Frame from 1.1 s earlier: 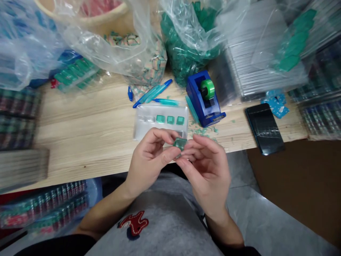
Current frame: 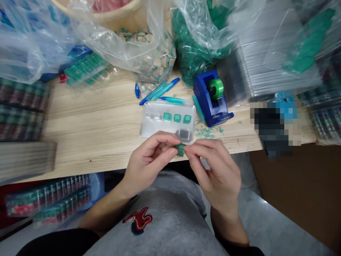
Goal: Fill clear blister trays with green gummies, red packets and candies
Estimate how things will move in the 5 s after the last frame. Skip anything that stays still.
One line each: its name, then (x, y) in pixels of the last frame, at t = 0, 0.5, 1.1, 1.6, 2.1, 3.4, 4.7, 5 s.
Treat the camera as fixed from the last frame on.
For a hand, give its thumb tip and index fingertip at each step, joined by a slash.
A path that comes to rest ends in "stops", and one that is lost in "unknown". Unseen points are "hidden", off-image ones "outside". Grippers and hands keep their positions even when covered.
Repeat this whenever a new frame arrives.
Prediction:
green gummy: (180, 149) (145, 128) (157, 115) stops
green gummy: hidden hidden hidden hidden hidden outside (149, 114) (147, 112)
left hand: (178, 148)/(182, 146) (141, 130)/(140, 121) (160, 118)/(162, 110) (160, 118)/(162, 115) (220, 10)/(229, 10) (160, 62)/(166, 76) (148, 115)/(153, 112) (147, 119)/(157, 116)
right hand: (188, 152)/(180, 149) (216, 135)/(216, 128) (210, 134)/(207, 134) (209, 136)/(207, 134) (218, 138)/(216, 133) (223, 138)/(221, 134) (221, 136)/(219, 132) (221, 136)/(218, 132)

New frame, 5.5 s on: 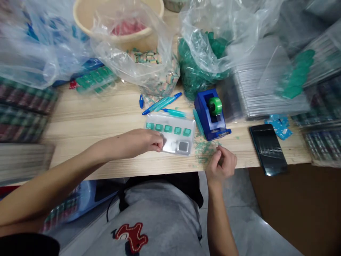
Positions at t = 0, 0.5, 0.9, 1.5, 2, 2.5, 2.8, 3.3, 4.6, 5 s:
clear blister tray: (169, 135) (169, 135) (168, 135) (168, 135) (168, 134) (161, 134) (66, 80) (98, 75) stops
green gummy: (159, 127) (159, 128) (158, 128) (158, 126) (158, 124) (150, 126) hidden hidden hidden hidden
green gummy: (150, 126) (150, 126) (150, 127) (149, 126) (147, 122) (134, 126) hidden hidden hidden hidden
handful of green gummies: hidden hidden hidden hidden hidden hidden hidden hidden (218, 51) (215, 28)
left hand: (160, 148)/(155, 155) (164, 149)/(158, 155) (161, 146)/(162, 152) (163, 147)/(158, 156) (152, 141)/(157, 148) (154, 153)/(163, 145) (70, 105)/(86, 94) (85, 42)/(93, 40) (213, 61)/(217, 55) (225, 35)/(222, 36)
right hand: (219, 151)/(216, 147) (219, 151)/(216, 147) (220, 152)/(216, 147) (187, 161)/(196, 150) (178, 153)/(195, 137) (177, 155)/(186, 133) (186, 155)/(191, 138) (191, 155)/(191, 143) (207, 162)/(200, 156) (217, 156)/(210, 150)

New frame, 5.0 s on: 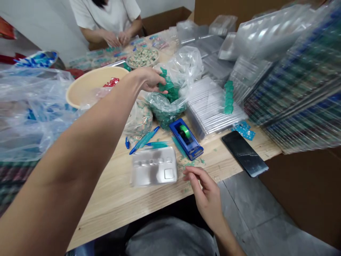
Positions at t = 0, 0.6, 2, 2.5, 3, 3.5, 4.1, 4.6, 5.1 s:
handful of green gummies: (165, 82) (164, 137) (161, 167) (153, 173) (168, 171) (167, 170) (165, 172) (164, 173) (179, 168)
green gummy: hidden hidden hidden (144, 168) (137, 161) (137, 161) (143, 160) stops
green gummy: hidden hidden hidden hidden hidden hidden hidden (151, 174) (148, 161)
left hand: (173, 85)/(172, 85) (165, 142)/(174, 137) (138, 164)/(137, 162) (144, 173)/(152, 164) (141, 165)/(140, 158) (143, 165)/(141, 158) (142, 162)/(144, 157) (149, 175)/(154, 168) (147, 165)/(154, 156)
right hand: (191, 174)/(184, 171) (170, 126)/(159, 132) (166, 152)/(155, 156) (159, 154)/(144, 159) (174, 153)/(160, 156) (173, 152)/(159, 156) (170, 153)/(156, 157) (171, 154)/(155, 157) (184, 151)/(170, 152)

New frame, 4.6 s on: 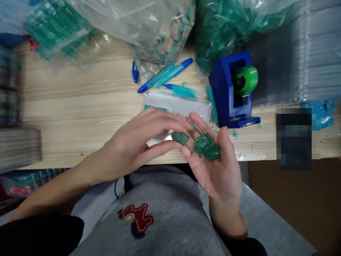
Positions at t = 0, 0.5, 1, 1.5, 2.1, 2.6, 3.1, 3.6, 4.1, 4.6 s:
handful of green gummies: (206, 147) (229, 145) (222, 144) (213, 155) (213, 140) (247, 152) (226, 150) (243, 167) (242, 162) (241, 157)
green gummy: (181, 138) (172, 115) hidden hidden hidden hidden hidden hidden (174, 115) (174, 115)
green gummy: hidden hidden hidden (205, 141) (191, 124) (180, 114) (185, 119) hidden hidden hidden
green gummy: hidden hidden hidden hidden hidden hidden hidden (225, 147) (218, 152) hidden
left hand: (180, 142)/(190, 132) (171, 120)/(185, 110) (176, 122)/(183, 117) (205, 144)/(216, 137) (201, 135)/(199, 121) (186, 121)/(184, 108) (193, 127)/(191, 115) (216, 153)/(225, 145) (216, 157)/(231, 156) (214, 136)/(224, 140)
right hand: (225, 119)/(195, 116) (247, 120)/(224, 115) (238, 119)/(214, 115) (228, 130)/(202, 120) (199, 139)/(199, 135) (231, 140)/(228, 141) (228, 138)/(221, 136) (260, 138)/(235, 125) (216, 154)/(224, 138) (241, 152)/(243, 146)

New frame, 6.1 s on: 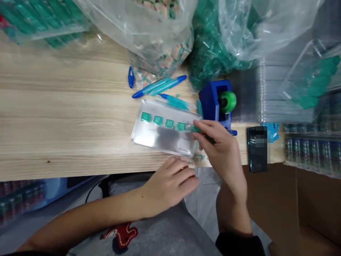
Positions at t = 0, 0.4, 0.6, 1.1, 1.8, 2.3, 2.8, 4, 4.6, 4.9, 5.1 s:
clear blister tray: (167, 129) (167, 129) (167, 129) (167, 129) (167, 129) (171, 130) (169, 129) (179, 124) outside outside outside
green gummy: (158, 120) (158, 120) (158, 120) hidden hidden (159, 120) (158, 119) (156, 106) hidden hidden hidden
green gummy: (169, 124) (169, 124) (169, 124) hidden hidden (171, 124) (170, 124) (171, 109) hidden hidden hidden
green gummy: (181, 127) (181, 127) (181, 127) (181, 127) (181, 126) (181, 126) (180, 126) (186, 106) hidden hidden hidden
green gummy: (195, 129) (192, 128) (192, 128) (191, 128) (191, 128) (191, 128) (190, 128) (204, 107) hidden hidden hidden
left hand: (195, 178)/(196, 181) (198, 174)/(196, 176) (195, 174)/(196, 175) (187, 113)/(187, 122) (217, 126)/(201, 126) (165, 145)/(159, 147) (161, 144)/(156, 150) (155, 131)/(150, 139) outside unknown
right hand: (196, 132)/(190, 123) (190, 131)/(186, 125) (190, 132)/(191, 129) (189, 130)/(187, 126) (214, 136)/(213, 127) (209, 164)/(205, 158) (195, 163)/(192, 155) (187, 154)/(201, 133) (206, 151)/(211, 137) (206, 150)/(208, 138) (200, 149)/(202, 137)

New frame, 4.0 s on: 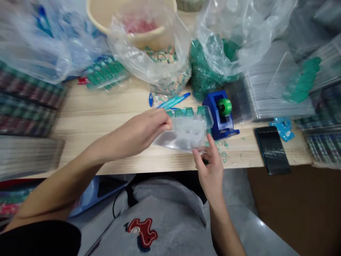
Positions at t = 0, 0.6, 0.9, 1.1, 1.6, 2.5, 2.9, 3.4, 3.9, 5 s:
clear blister tray: (185, 124) (100, 66) (78, 58) (88, 56) (149, 132) stops
green gummy: (170, 113) hidden hidden hidden hidden (130, 123) stops
green gummy: (178, 112) hidden hidden hidden hidden hidden (144, 128) stops
green gummy: (189, 112) hidden hidden hidden hidden hidden hidden (141, 139) stops
green gummy: (201, 111) hidden hidden hidden hidden hidden hidden hidden (141, 145) (141, 145)
green gummy: hidden hidden hidden hidden (192, 150) (161, 124) (164, 126) stops
handful of green gummies: hidden hidden hidden hidden hidden hidden hidden hidden (224, 53) (205, 130)
left hand: (170, 127)/(167, 134) (76, 53)/(82, 65) (26, 26)/(50, 44) (77, 52)/(84, 62) (153, 122)/(160, 119) (161, 126)/(167, 122) (167, 128)/(167, 123) (208, 65)/(212, 62) (228, 57)/(224, 53) (214, 140)/(226, 137)
right hand: (196, 151)/(207, 134) (212, 148)/(218, 139) (212, 147)/(214, 139) (206, 146)/(208, 138) (220, 132)/(191, 126) (213, 149)/(213, 134) (212, 149)/(213, 134) (208, 148)/(208, 136) (218, 150)/(218, 140) (211, 121)/(200, 120)

